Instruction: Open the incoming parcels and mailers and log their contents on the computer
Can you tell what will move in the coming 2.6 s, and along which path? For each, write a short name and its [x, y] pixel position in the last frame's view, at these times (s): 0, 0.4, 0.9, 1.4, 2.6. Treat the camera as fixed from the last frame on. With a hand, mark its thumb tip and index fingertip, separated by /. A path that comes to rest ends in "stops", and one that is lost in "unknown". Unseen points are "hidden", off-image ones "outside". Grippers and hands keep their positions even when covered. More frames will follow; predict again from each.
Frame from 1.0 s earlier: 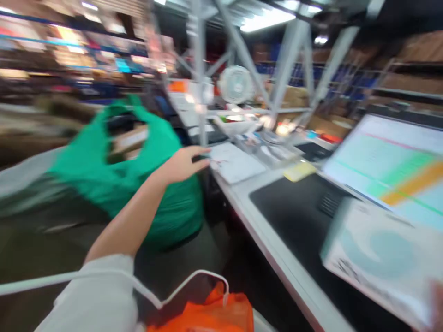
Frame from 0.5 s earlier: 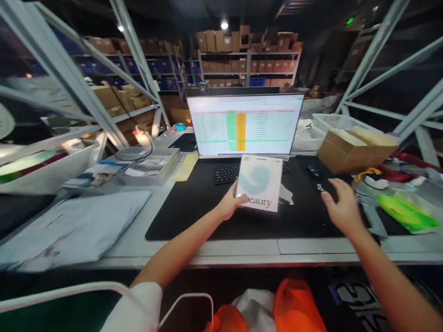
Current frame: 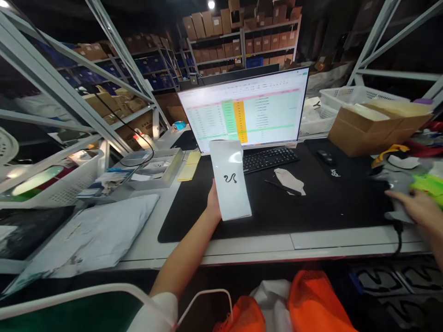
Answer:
white Beauty product box: [230, 180] [219, 187] [235, 189] [269, 209] [195, 163]
gray barcode scanner: [400, 187] [342, 227] [342, 199] [364, 192] [364, 192]
left hand: [222, 176]/[235, 175] [221, 183]/[243, 185] [237, 186]/[251, 191] [246, 190]/[258, 199] [189, 175]/[200, 170]
right hand: [391, 180]/[388, 183] [332, 244]/[337, 246] [332, 203]/[336, 204] [321, 179]/[322, 176] [272, 166]/[273, 162]

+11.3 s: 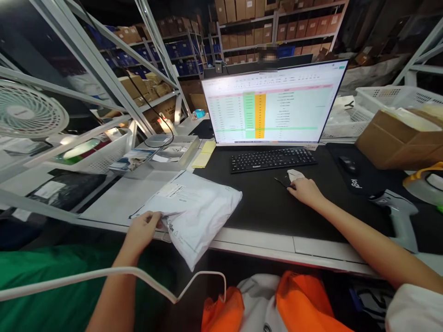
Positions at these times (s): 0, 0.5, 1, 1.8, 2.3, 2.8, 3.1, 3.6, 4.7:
white plastic mailer bag: [192, 212] [180, 212] [102, 188] [232, 218] [238, 201] [232, 206] [229, 211] [232, 212] [230, 222]
slim black craft knife: [285, 184] [293, 182] [296, 180] [274, 184] [307, 144] [296, 157] [256, 182] [289, 158] [333, 197]
left hand: [165, 214]/[160, 227] [157, 211]/[150, 221] [78, 173]/[67, 177] [218, 187]/[214, 194] [219, 182]/[220, 189] [221, 174]/[223, 179] [223, 175]/[223, 181] [216, 187]/[217, 194] [224, 193]/[215, 201]
right hand: [288, 188]/[291, 188] [291, 185]/[293, 183] [294, 181]/[290, 176] [271, 188]/[268, 180] [286, 150]/[292, 152] [292, 165]/[293, 161] [262, 186]/[255, 179] [301, 163]/[299, 157] [230, 208]/[236, 207]

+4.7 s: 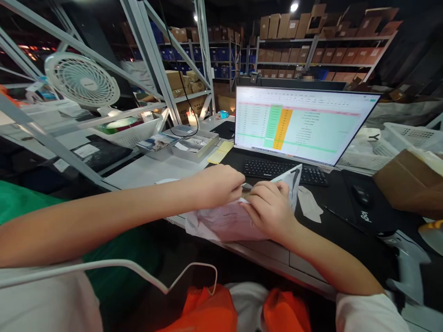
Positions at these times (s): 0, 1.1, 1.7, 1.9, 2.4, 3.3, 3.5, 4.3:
white plastic mailer bag: [239, 214] [210, 245] [217, 233] [192, 248] [201, 243] [219, 214] [218, 223] [228, 208]
slim black craft knife: [343, 219] [343, 219] [343, 219] [343, 219] [343, 219] [343, 219] [343, 219] [316, 183]
yellow padded envelope: hidden [237, 227] [248, 213] [234, 216] [225, 202] [219, 185] [245, 193] [221, 185]
left hand: [238, 187]/[230, 193] [206, 247]/[189, 243] [204, 192]/[191, 202] [229, 220]/[229, 212] [227, 218]/[225, 217] [221, 195]/[217, 198] [242, 198]/[233, 196] [215, 184]/[210, 190]
right hand: [243, 201]/[247, 203] [262, 239]/[274, 247] [280, 233]/[287, 241] [246, 229]/[238, 231] [244, 184]/[247, 188] [276, 195]/[277, 177] [251, 198]/[248, 189] [312, 192]/[311, 187]

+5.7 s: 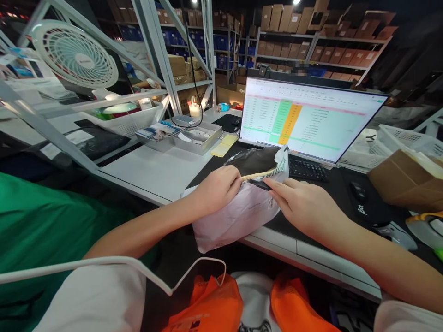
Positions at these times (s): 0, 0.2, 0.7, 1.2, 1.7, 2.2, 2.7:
white plastic mailer bag: [237, 205] [238, 204] [238, 207] [241, 208] [246, 207] [252, 201] [264, 227]
slim black craft knife: [260, 184] [278, 172] [313, 189] [324, 204] stops
yellow padded envelope: [258, 175] [254, 174] [259, 175] [266, 180] [253, 183] [266, 185] [264, 233]
left hand: [241, 179]/[237, 186] [239, 183]/[233, 192] [257, 177]/[247, 185] [264, 187]/[253, 194] [244, 169]/[237, 174] [261, 218]/[251, 209] [216, 225]/[201, 221]
right hand: [273, 194]/[264, 181] [296, 176]/[289, 168] [309, 188]/[306, 187] [262, 192]/[262, 188] [269, 202]/[275, 210] [261, 214]/[269, 217] [342, 254]/[344, 271]

